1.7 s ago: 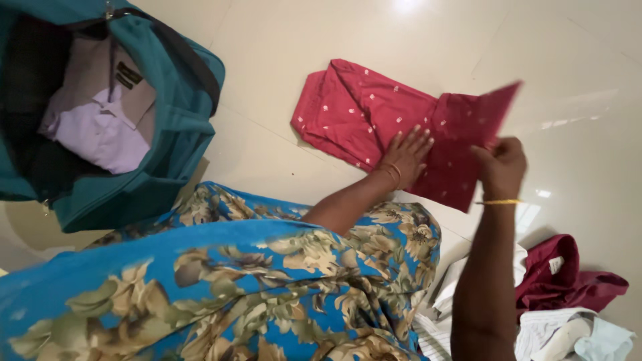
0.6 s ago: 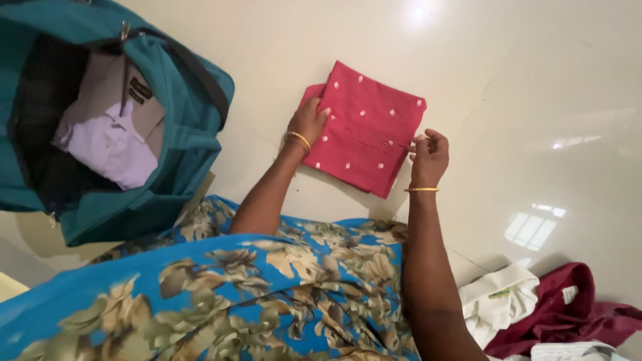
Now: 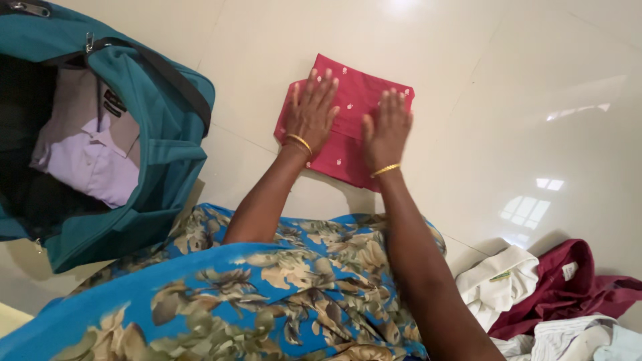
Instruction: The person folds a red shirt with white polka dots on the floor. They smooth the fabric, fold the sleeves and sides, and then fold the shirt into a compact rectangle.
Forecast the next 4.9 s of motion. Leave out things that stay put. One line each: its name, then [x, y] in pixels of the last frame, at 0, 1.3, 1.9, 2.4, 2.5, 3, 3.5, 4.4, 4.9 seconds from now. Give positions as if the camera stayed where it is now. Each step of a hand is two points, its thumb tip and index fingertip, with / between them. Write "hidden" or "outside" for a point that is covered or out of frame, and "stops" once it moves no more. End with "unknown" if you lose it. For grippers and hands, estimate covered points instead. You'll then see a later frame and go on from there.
red shirt with white dots: [348, 122] [350, 127] [349, 126] [345, 121] [342, 125] [367, 121] [354, 134] [363, 129] [357, 126]
left hand: [337, 107]/[335, 78] [336, 106]/[333, 79] [334, 109]/[332, 80] [332, 133]/[324, 111] [330, 132]/[320, 115] [303, 67]/[337, 71] [324, 98]/[314, 87] [312, 124]/[305, 111] [316, 153]/[304, 141]
right hand: [367, 116]/[387, 92] [396, 110]/[401, 105] [367, 127]/[394, 104] [375, 128]/[400, 125] [369, 132]/[379, 130] [365, 161]/[360, 157] [401, 141]/[405, 138] [418, 140]/[417, 136] [397, 150]/[403, 152]

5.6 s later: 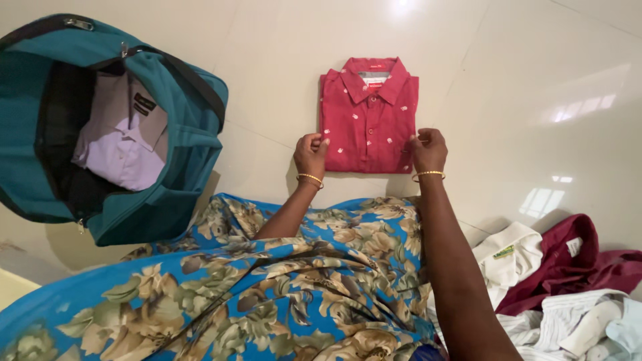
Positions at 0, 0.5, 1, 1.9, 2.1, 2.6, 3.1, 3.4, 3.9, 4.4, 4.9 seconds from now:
left hand: [327, 141]/[319, 137] [330, 144]/[322, 140] [327, 140]/[324, 144] [332, 145]/[323, 141] [330, 143]/[324, 145] [327, 140]/[322, 142] [328, 148]/[319, 130] [356, 151]/[354, 133] [383, 172]/[346, 125] stops
right hand: [413, 138]/[419, 135] [406, 141]/[411, 136] [413, 137]/[414, 138] [404, 141]/[407, 139] [406, 140]/[411, 139] [413, 137]/[412, 141] [413, 141]/[417, 143] [413, 141]/[422, 135] [392, 136]/[403, 105] [400, 103]/[415, 86] [418, 70]/[420, 75]

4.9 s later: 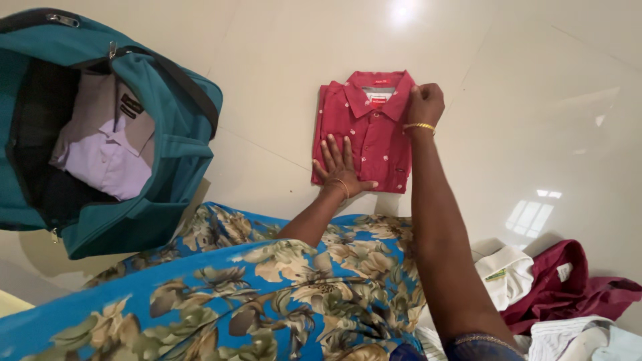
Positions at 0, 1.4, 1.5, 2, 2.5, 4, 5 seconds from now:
left hand: [378, 187]/[344, 136] [377, 186]/[344, 134] [377, 187]/[344, 136] [377, 188]/[344, 136] [374, 190]/[345, 134] [333, 79]/[330, 82] [348, 100]/[336, 75]
right hand: [413, 88]/[415, 93] [377, 107]/[407, 89] [378, 106]/[408, 89] [376, 111]/[413, 95] [349, 144]/[390, 112] [345, 156]/[391, 109] [346, 156]/[393, 110]

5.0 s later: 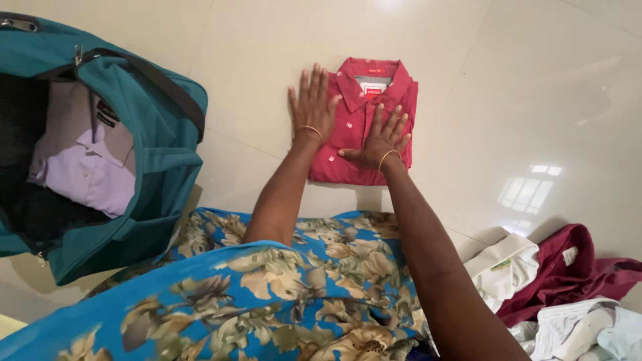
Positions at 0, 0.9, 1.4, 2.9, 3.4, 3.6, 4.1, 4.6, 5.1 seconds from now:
left hand: [337, 95]/[323, 67] [337, 108]/[328, 76] [363, 152]/[363, 125] [368, 170]/[362, 125] [366, 170]/[361, 125] [366, 169]/[361, 124] [360, 166]/[357, 122] [355, 142]/[353, 117] [346, 115]/[336, 87]
right hand: [337, 155]/[385, 103] [340, 156]/[388, 104] [356, 151]/[386, 102] [392, 120]/[412, 100] [368, 128]/[390, 102] [373, 121]/[397, 97] [354, 125]/[368, 97] stops

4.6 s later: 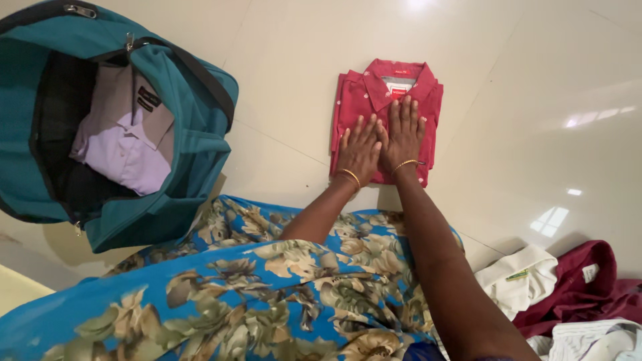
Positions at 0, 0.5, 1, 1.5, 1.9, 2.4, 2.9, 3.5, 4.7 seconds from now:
red shirt with white dots: [386, 125] [386, 125] [386, 125] [386, 125] [386, 125] [386, 125] [386, 125] [386, 125] [373, 122]
left hand: [378, 145]/[379, 121] [372, 119]/[365, 91] [367, 98]/[359, 67] [376, 138]/[369, 109] [357, 160]/[352, 129] [367, 176]/[364, 142] [348, 173]/[348, 143] [343, 172]/[343, 146] [356, 181]/[360, 174]
right hand: [380, 124]/[398, 100] [380, 128]/[398, 102] [380, 127]/[399, 102] [384, 127]/[397, 102] [381, 126]/[397, 101] [382, 125]/[399, 100] [402, 122]/[405, 101] [382, 142]/[394, 123] [375, 167]/[370, 159]

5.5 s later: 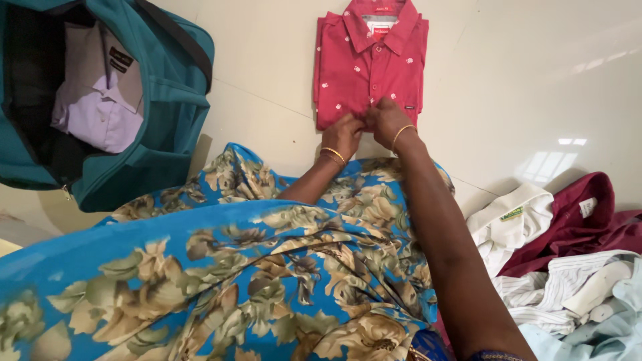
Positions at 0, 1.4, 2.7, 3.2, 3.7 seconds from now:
left hand: [360, 131]/[365, 125] [377, 137]/[372, 130] [377, 118]/[383, 88] [378, 119]/[388, 88] [377, 83]/[365, 53]
right hand: [374, 122]/[370, 118] [404, 100]/[415, 74] [372, 83]/[396, 54] [417, 59]/[447, 49] [386, 74]/[414, 49]

